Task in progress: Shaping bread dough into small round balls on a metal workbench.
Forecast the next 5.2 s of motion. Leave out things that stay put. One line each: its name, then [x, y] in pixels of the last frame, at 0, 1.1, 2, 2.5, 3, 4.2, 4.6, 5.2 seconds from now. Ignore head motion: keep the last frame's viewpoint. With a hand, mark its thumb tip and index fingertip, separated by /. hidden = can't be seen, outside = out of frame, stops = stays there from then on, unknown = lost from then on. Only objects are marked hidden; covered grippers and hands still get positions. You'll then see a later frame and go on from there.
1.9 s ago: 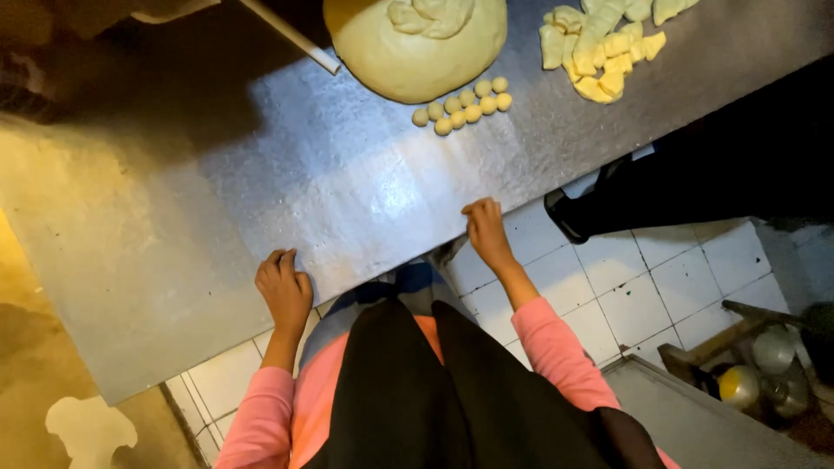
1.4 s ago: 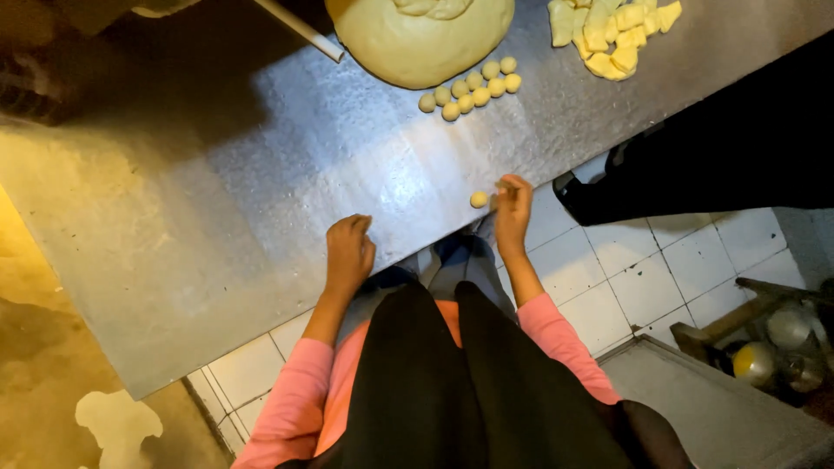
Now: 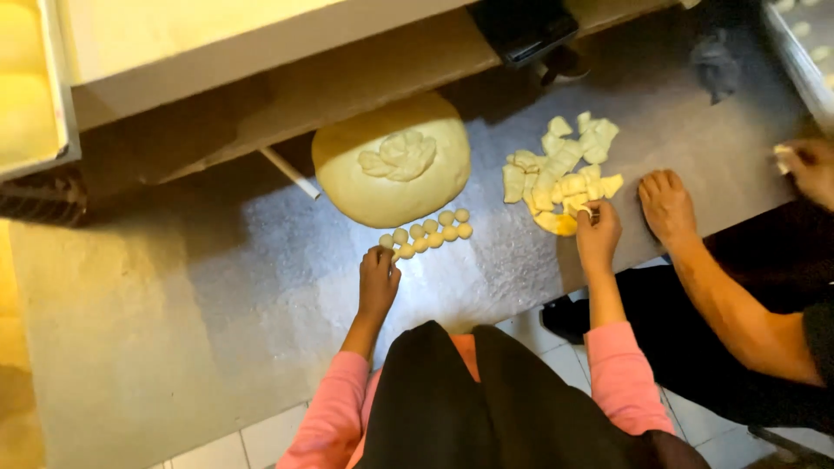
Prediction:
small dough piece: [588, 212] [467, 315] [429, 331] hidden hidden hidden hidden [426, 338]
left hand: [394, 268]/[393, 252] [248, 367]/[229, 353] [249, 366]/[235, 345] [250, 368]/[238, 346] [254, 368]/[245, 346] [256, 369]/[250, 345] stops
right hand: [584, 211]/[587, 208] [468, 315]/[470, 311] [417, 331]/[414, 324] [423, 325]/[421, 315] [420, 325]/[417, 316] [445, 314]/[444, 309] [438, 334]/[433, 327] [436, 336]/[445, 313]

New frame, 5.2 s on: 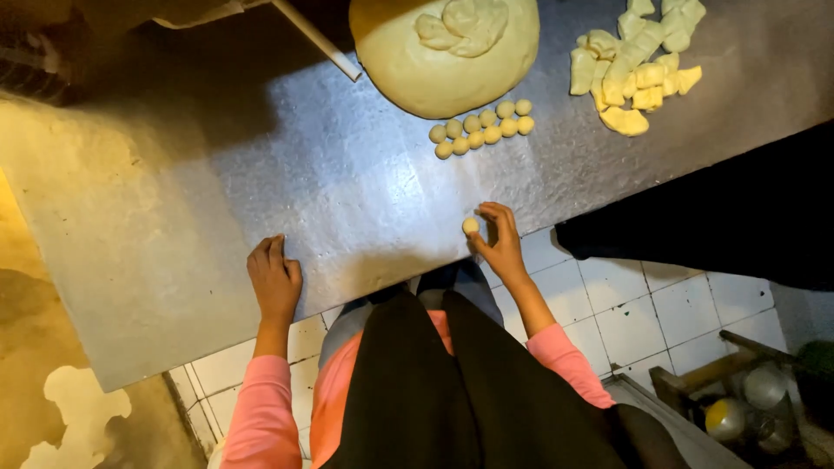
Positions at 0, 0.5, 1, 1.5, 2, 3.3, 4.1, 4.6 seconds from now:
small dough piece: [470, 227] [510, 171] [526, 144] stops
small dough piece: [688, 79] [688, 79] [688, 79] [688, 79] outside hidden hidden hidden
right hand: [473, 231]/[484, 207] [501, 179]/[512, 162] [524, 141]/[553, 118] [596, 55]/[604, 35] outside [437, 244]/[437, 240] [430, 203]/[432, 195] [419, 203]/[425, 192]

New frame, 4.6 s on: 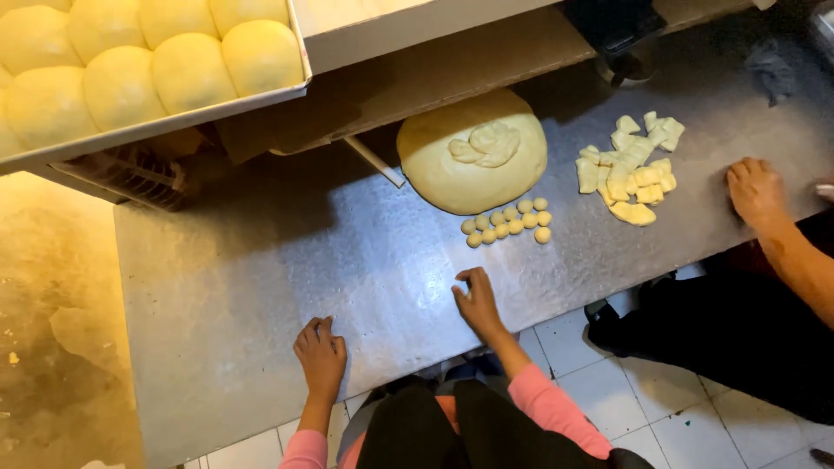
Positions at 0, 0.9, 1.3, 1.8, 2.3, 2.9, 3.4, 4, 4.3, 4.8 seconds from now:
small dough piece: hidden hidden hidden hidden hidden hidden hidden [491, 300] [498, 297] [539, 228]
right hand: [456, 289]/[460, 279] [491, 292]/[489, 286] [492, 307]/[491, 299] [495, 313]/[492, 305] [490, 309]/[490, 305] [491, 282]/[489, 272] [481, 279]/[484, 275] [500, 304]/[503, 284] [490, 304]/[492, 289] [526, 231]/[543, 219]

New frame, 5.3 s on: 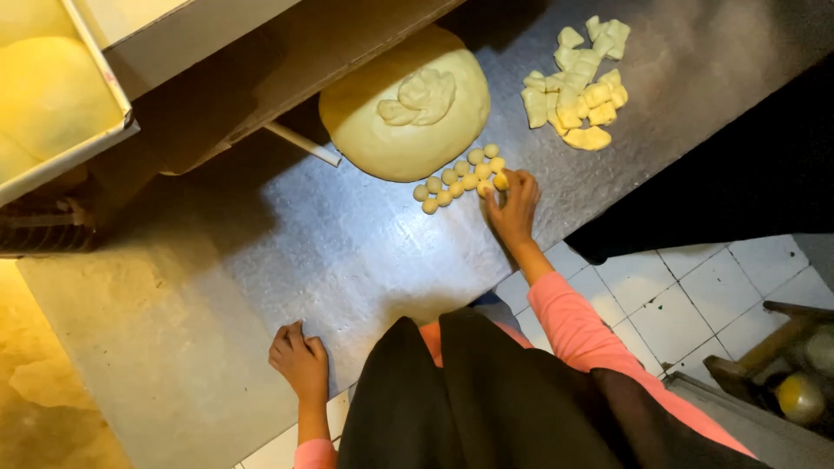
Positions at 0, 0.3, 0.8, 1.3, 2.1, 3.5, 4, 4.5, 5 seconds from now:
small dough piece: [536, 108] [534, 114] [560, 120] [490, 225] [457, 259] hidden hidden hidden hidden
right hand: [486, 191]/[503, 171] [534, 134]/[540, 112] [560, 122]/[564, 119] [490, 229]/[488, 224] [450, 260]/[451, 251] [450, 276]/[447, 270] [458, 268]/[458, 264] stops

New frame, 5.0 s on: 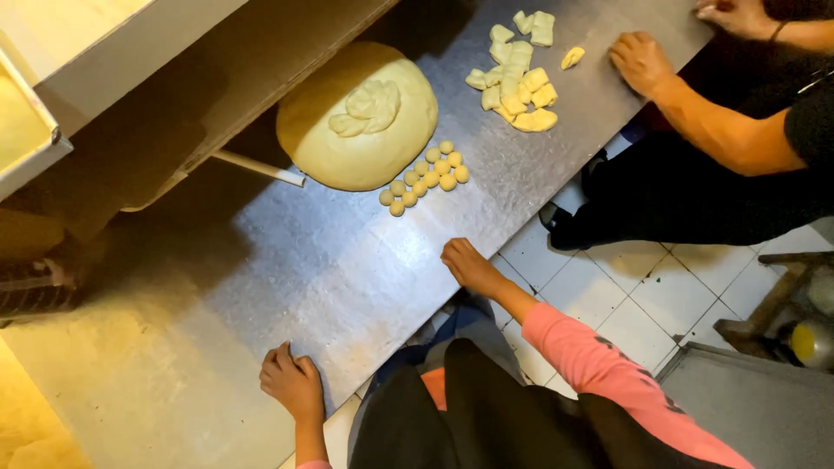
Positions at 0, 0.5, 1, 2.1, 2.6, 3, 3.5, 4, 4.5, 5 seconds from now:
right hand: [444, 268]/[440, 262] [444, 260]/[441, 257] [448, 253]/[446, 249] [442, 275]/[438, 266] [452, 274]/[447, 263] [438, 266]/[433, 254] [453, 264]/[454, 246] [456, 247]/[467, 217] [441, 244]/[443, 219] [446, 264]/[449, 234]

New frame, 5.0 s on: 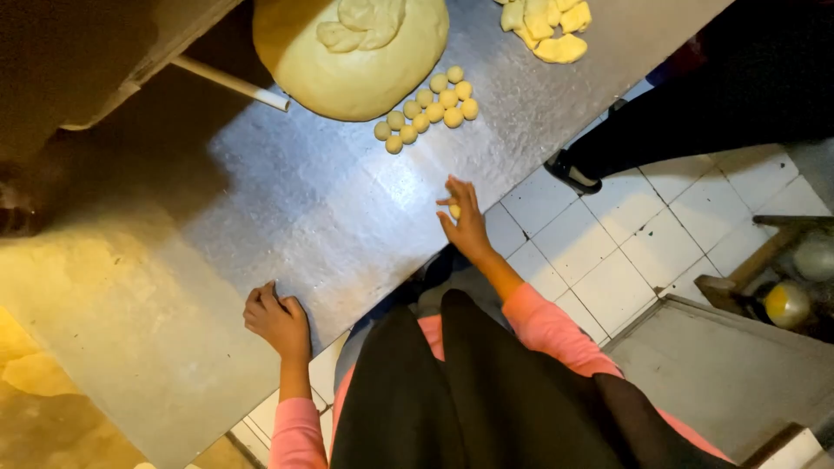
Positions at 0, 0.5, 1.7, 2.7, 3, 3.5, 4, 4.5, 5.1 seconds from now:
small dough piece: [455, 210] [454, 214] hidden [464, 201] [467, 205] [472, 211] [468, 206] [460, 222] [466, 221]
right hand: [444, 215]/[451, 183] [446, 221]/[448, 193] [435, 226]/[434, 215] [455, 203]/[456, 197] [459, 225]/[456, 219] [463, 214]/[464, 204] [456, 204]/[455, 198] [439, 228]/[446, 209] [458, 234]/[468, 209]

